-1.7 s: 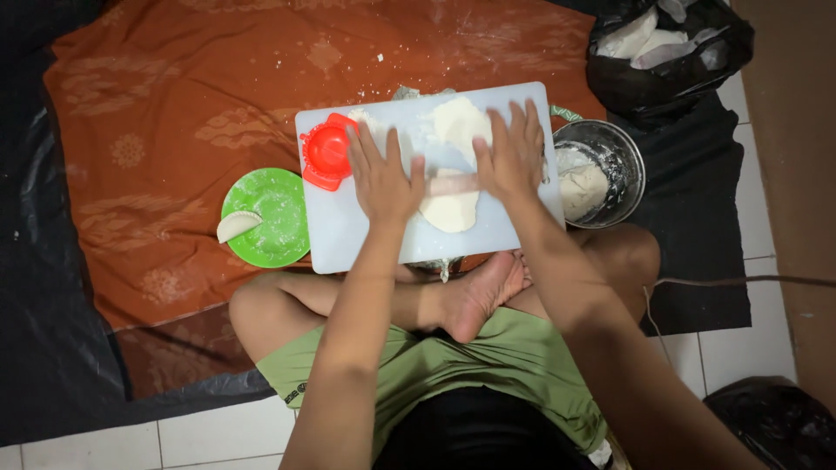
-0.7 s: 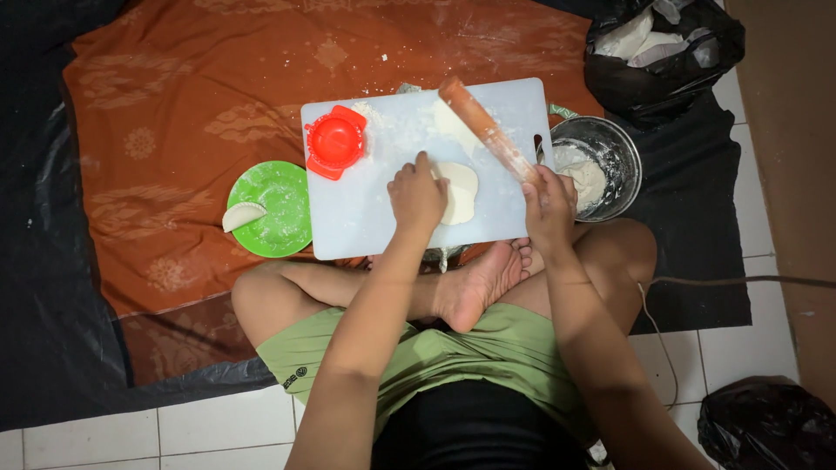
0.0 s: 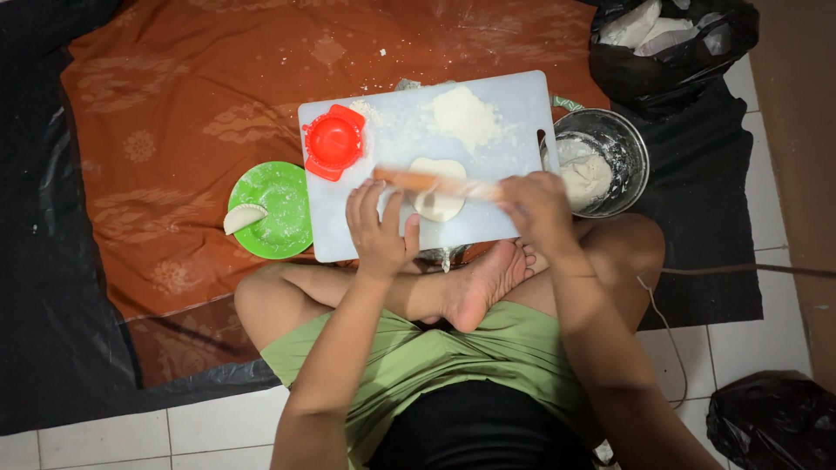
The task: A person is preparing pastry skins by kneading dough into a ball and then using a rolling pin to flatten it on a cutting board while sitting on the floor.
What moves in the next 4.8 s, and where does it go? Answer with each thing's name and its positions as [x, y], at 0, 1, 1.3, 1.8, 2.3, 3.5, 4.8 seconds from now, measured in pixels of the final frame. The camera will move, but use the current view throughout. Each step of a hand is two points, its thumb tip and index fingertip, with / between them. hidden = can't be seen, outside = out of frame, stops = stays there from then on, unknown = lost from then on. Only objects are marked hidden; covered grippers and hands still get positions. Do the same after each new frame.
wooden rolling pin: [448, 187] [445, 172] [446, 179] [471, 162] [498, 135] [452, 181] [451, 163]
left hand: [423, 214]/[409, 186] [426, 154]/[396, 124] [423, 162]/[396, 134] [374, 189]/[365, 168] [432, 163]/[425, 160] [422, 143]/[391, 121] [427, 132]/[399, 103]
right hand: [493, 202]/[500, 188] [469, 146]/[472, 116] [474, 158]/[475, 133] [511, 186]/[517, 167] [527, 176]/[543, 154] [479, 145]/[492, 124] [475, 123]/[490, 97]

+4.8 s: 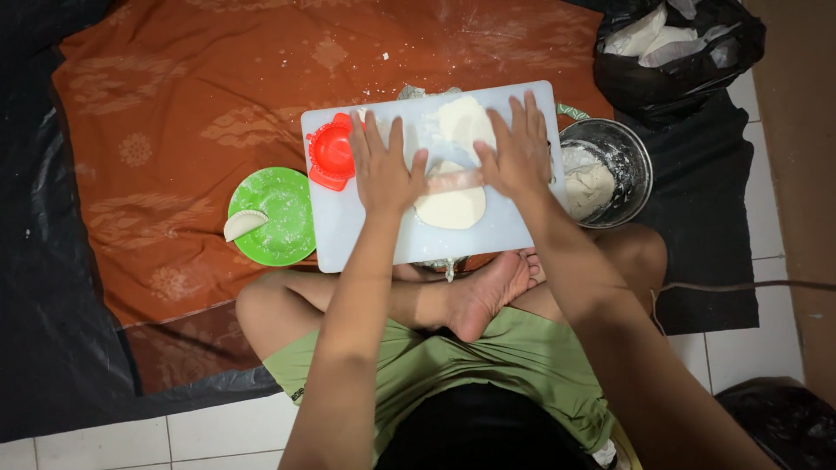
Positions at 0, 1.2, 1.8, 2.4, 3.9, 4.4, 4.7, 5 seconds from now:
wooden rolling pin: [452, 180] [461, 216] [498, 153] [505, 148] [453, 204] [450, 192] [450, 207] [450, 216]
flattened piece of white dough: [449, 196] [453, 202] [447, 197] [460, 215] [456, 210] [454, 211] [452, 208] [456, 216]
left hand: [427, 151]/[398, 120] [438, 224]/[413, 193] [477, 220]/[494, 206] [424, 215]/[414, 198] [425, 183]/[397, 154] [421, 165]/[392, 138] [424, 198]/[394, 171] [426, 207]/[400, 180]
right hand: [477, 140]/[491, 113] [487, 232]/[490, 198] [535, 185]/[555, 166] [540, 186]/[559, 167] [478, 192]/[488, 158] [475, 151]/[485, 127] [479, 191]/[484, 161] [483, 207]/[488, 177]

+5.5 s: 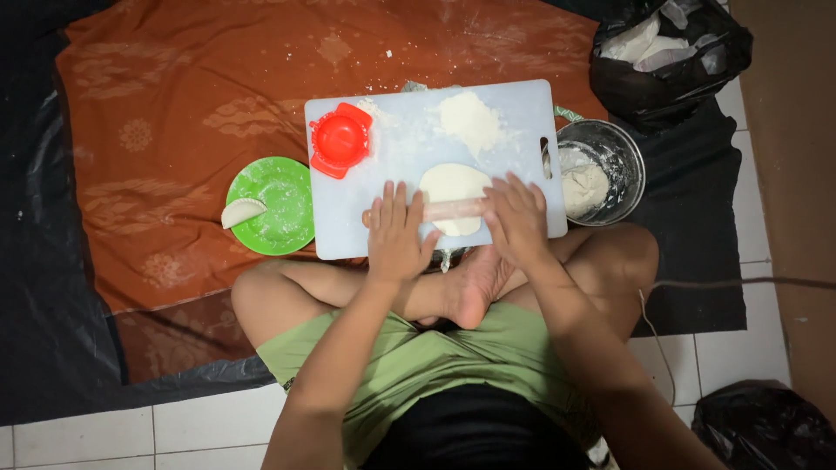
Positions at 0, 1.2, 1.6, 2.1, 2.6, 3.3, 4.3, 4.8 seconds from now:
wooden rolling pin: [441, 210] [533, 132] [452, 191] [455, 176] [445, 181] [459, 171] [511, 138] [465, 208]
flattened piece of white dough: [455, 198] [442, 164] [447, 183] [446, 187] [448, 182] [446, 174] [463, 194] [463, 198]
left hand: [440, 229]/[420, 192] [466, 189]/[471, 178] [432, 208]/[417, 185] [431, 145]/[398, 119] [437, 169]/[399, 132] [452, 208]/[432, 171] [432, 191]/[414, 167] [447, 193]/[419, 162]
right hand: [484, 214]/[484, 190] [537, 187]/[554, 169] [499, 211]/[499, 202] [491, 132]/[498, 113] [491, 151]/[498, 129] [509, 193]/[516, 164] [542, 183]/[558, 163] [486, 203]/[490, 174]

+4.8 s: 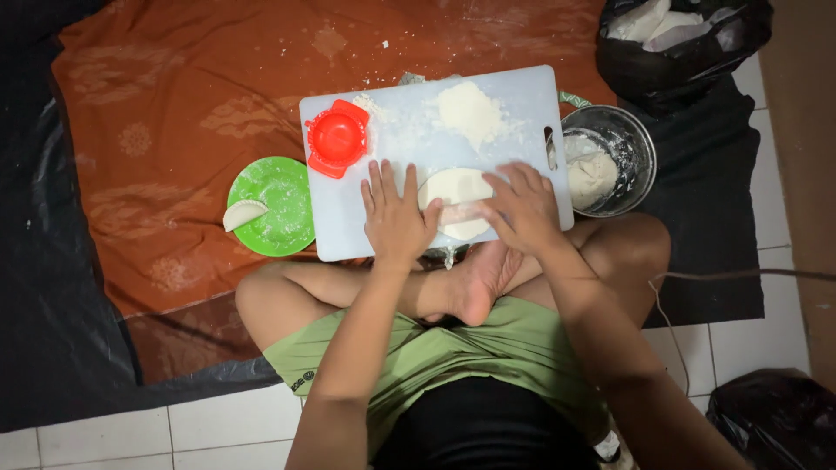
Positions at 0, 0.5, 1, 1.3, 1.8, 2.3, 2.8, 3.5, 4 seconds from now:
wooden rolling pin: [460, 213] [455, 203] [447, 173] [454, 202] [453, 181] [447, 202] [516, 126] [516, 127] [454, 206]
left hand: [440, 199]/[410, 168] [432, 189]/[401, 160] [402, 125]/[376, 100] [427, 188]/[391, 162] [424, 143]/[388, 114] [378, 203]/[360, 179] [449, 185]/[421, 164] [470, 244]/[466, 220] [437, 202]/[405, 172]
right hand: [481, 207]/[483, 176] [479, 189]/[483, 161] [475, 126]/[481, 102] [490, 183]/[490, 158] [484, 145]/[484, 127] [493, 205]/[489, 190] [546, 184]/[560, 160] [539, 192]/[553, 169] [475, 211]/[474, 177]

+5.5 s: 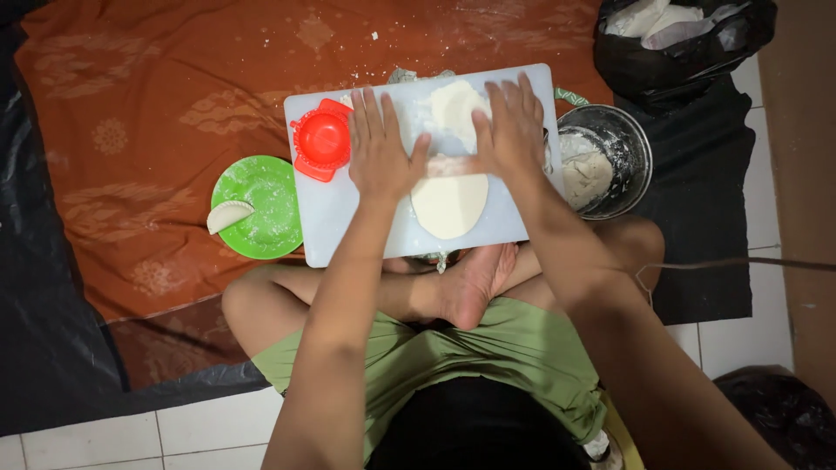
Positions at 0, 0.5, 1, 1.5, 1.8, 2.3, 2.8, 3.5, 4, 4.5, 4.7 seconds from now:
wooden rolling pin: [448, 166] [437, 211] [480, 155] [518, 121] [524, 119] [535, 118] [458, 177] [447, 196] [440, 174] [443, 180] [447, 183]
flattened piece of white dough: [448, 198] [446, 200] [454, 186] [442, 175] [443, 173] [484, 180] [438, 202] [440, 193] stops
left hand: [427, 134]/[381, 94] [433, 227]/[398, 187] [474, 227]/[467, 189] [461, 209]/[477, 192] [451, 202]/[458, 192] [438, 163]/[445, 160] [368, 196]/[352, 182] [417, 181]/[388, 150] [404, 143]/[376, 105] [418, 167]/[388, 131] [420, 167]/[392, 131]
right hand: [478, 113]/[489, 86] [474, 216]/[477, 184] [528, 183]/[538, 157] [544, 179]/[562, 158] [544, 179]/[564, 156] [554, 176]/[579, 154] [512, 200]/[514, 183] [473, 186]/[476, 151] [466, 133]/[477, 102] [469, 155]/[477, 122] [475, 156]/[481, 128]

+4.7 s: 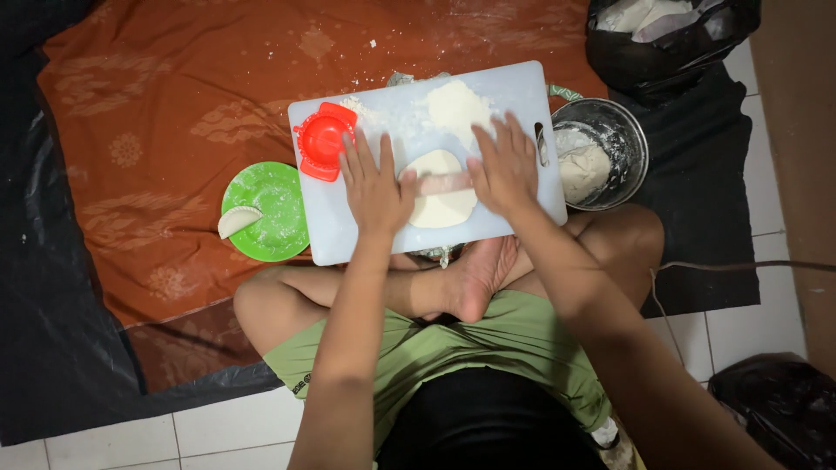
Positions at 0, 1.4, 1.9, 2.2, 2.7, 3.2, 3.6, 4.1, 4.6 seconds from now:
wooden rolling pin: [441, 184] [495, 134] [442, 205] [444, 197] [444, 221] [443, 200] [444, 186] [446, 220] [443, 175]
left hand: [414, 170]/[385, 136] [415, 168]/[421, 158] [388, 215]/[376, 201] [422, 181]/[396, 153] [420, 221]/[390, 192] [419, 189]/[389, 159] [418, 161]/[388, 131] [430, 233]/[401, 197] [416, 155]/[386, 115]
right hand: [469, 157]/[473, 129] [531, 183]/[544, 162] [488, 209]/[490, 192] [470, 181]/[473, 152] [470, 229]/[471, 194] [468, 188]/[475, 156] [469, 157]/[478, 125] [475, 232]/[481, 191] [464, 133]/[478, 101]

